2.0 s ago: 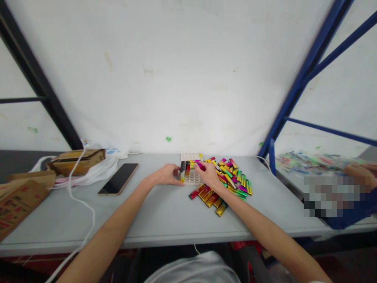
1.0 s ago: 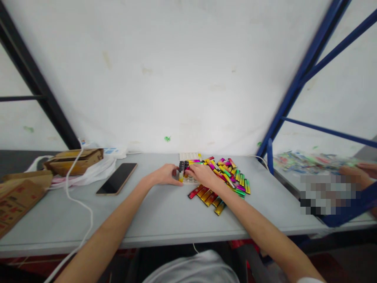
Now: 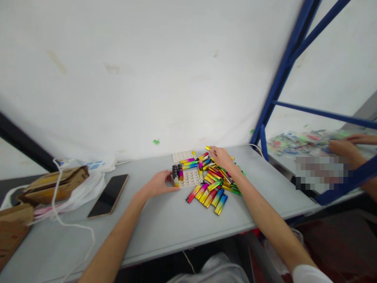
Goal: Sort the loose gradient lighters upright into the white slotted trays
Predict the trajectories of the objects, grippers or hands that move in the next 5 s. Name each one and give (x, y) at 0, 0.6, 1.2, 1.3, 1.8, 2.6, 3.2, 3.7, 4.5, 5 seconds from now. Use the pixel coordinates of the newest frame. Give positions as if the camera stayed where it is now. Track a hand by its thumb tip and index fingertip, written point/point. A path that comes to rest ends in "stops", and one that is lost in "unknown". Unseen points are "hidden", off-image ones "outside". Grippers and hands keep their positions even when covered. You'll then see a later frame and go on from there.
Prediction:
silver-gold gradient lighter: (210, 149) (203, 155) (207, 162) (205, 163) (188, 169) (182, 175) (181, 175) (181, 175) hidden hidden
red-gold gradient lighter: (193, 193) (193, 193) (193, 193) (193, 193) (193, 193) (193, 193) (193, 193) (190, 186) (185, 173) (182, 177)
right hand: (209, 151)/(208, 149) (201, 150)/(200, 156) (205, 153)/(208, 164) (202, 153)/(204, 165) (183, 173)/(187, 174) (187, 187)/(189, 185) (186, 181)/(185, 178) unknown

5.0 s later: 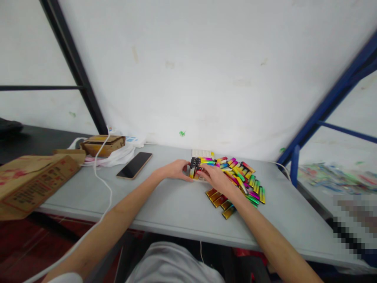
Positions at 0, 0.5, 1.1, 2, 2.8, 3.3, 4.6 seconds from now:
green-gold gradient lighter: hidden (231, 161) (240, 154) (218, 160) (216, 166) (213, 165) (204, 165)
right hand: (197, 173)/(197, 172) (229, 160)/(231, 162) (238, 158)/(237, 156) (212, 160)/(215, 159) (216, 156)/(217, 170) (214, 156)/(209, 167) (202, 168)/(199, 162)

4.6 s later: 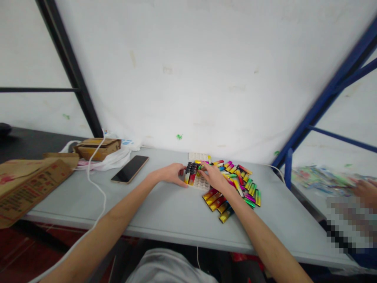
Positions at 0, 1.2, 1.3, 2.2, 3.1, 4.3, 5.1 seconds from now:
gold gradient lighter: hidden (211, 159) (211, 158) (208, 169) (206, 165) (200, 172) (197, 170)
right hand: (199, 171)/(196, 165) (207, 154)/(210, 152) (208, 153)/(211, 151) (208, 162)/(208, 171) (205, 163)/(208, 172) (201, 174)/(205, 179) (201, 172)/(205, 176)

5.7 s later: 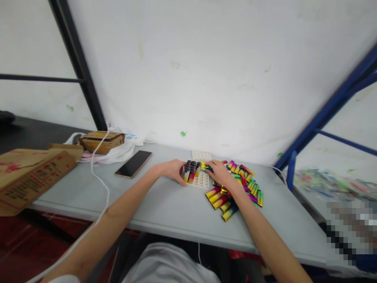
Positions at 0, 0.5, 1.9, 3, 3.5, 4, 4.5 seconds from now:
magenta-gold gradient lighter: (207, 167) (210, 167) (218, 161) (213, 163) (210, 164) (206, 169) (204, 171)
left hand: (186, 186)/(187, 173) (189, 185)/(188, 174) (193, 185)/(189, 173) stops
right hand: (206, 170)/(204, 165) (210, 167)/(209, 166) (212, 159)/(216, 168) (216, 156)/(208, 162) (206, 163)/(210, 164) (202, 169)/(209, 170) (207, 166)/(208, 170)

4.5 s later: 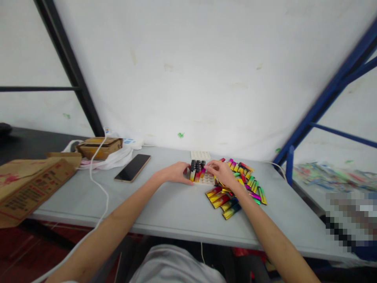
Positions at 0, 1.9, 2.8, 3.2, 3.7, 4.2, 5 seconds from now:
pink-gold gradient lighter: hidden hidden (211, 164) (205, 170) (203, 171) stops

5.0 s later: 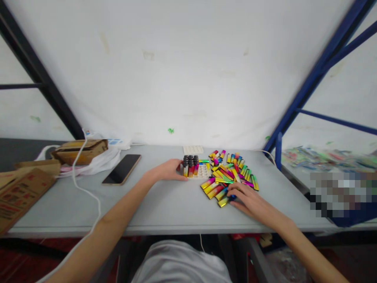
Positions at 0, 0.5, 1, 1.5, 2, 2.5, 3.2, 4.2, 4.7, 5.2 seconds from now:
blue-gold gradient lighter: (227, 200) (222, 174) (210, 156) (211, 163) (204, 163) (197, 169) (189, 169) stops
gold gradient lighter: hidden hidden hidden hidden hidden hidden (208, 168) (207, 163) (207, 161) (204, 160)
right hand: (233, 202)/(226, 197) (225, 178)/(222, 174) (210, 149)/(208, 155) (209, 154)/(212, 167) (200, 162)/(202, 163) (197, 172)/(199, 173) (204, 162)/(205, 171) unknown

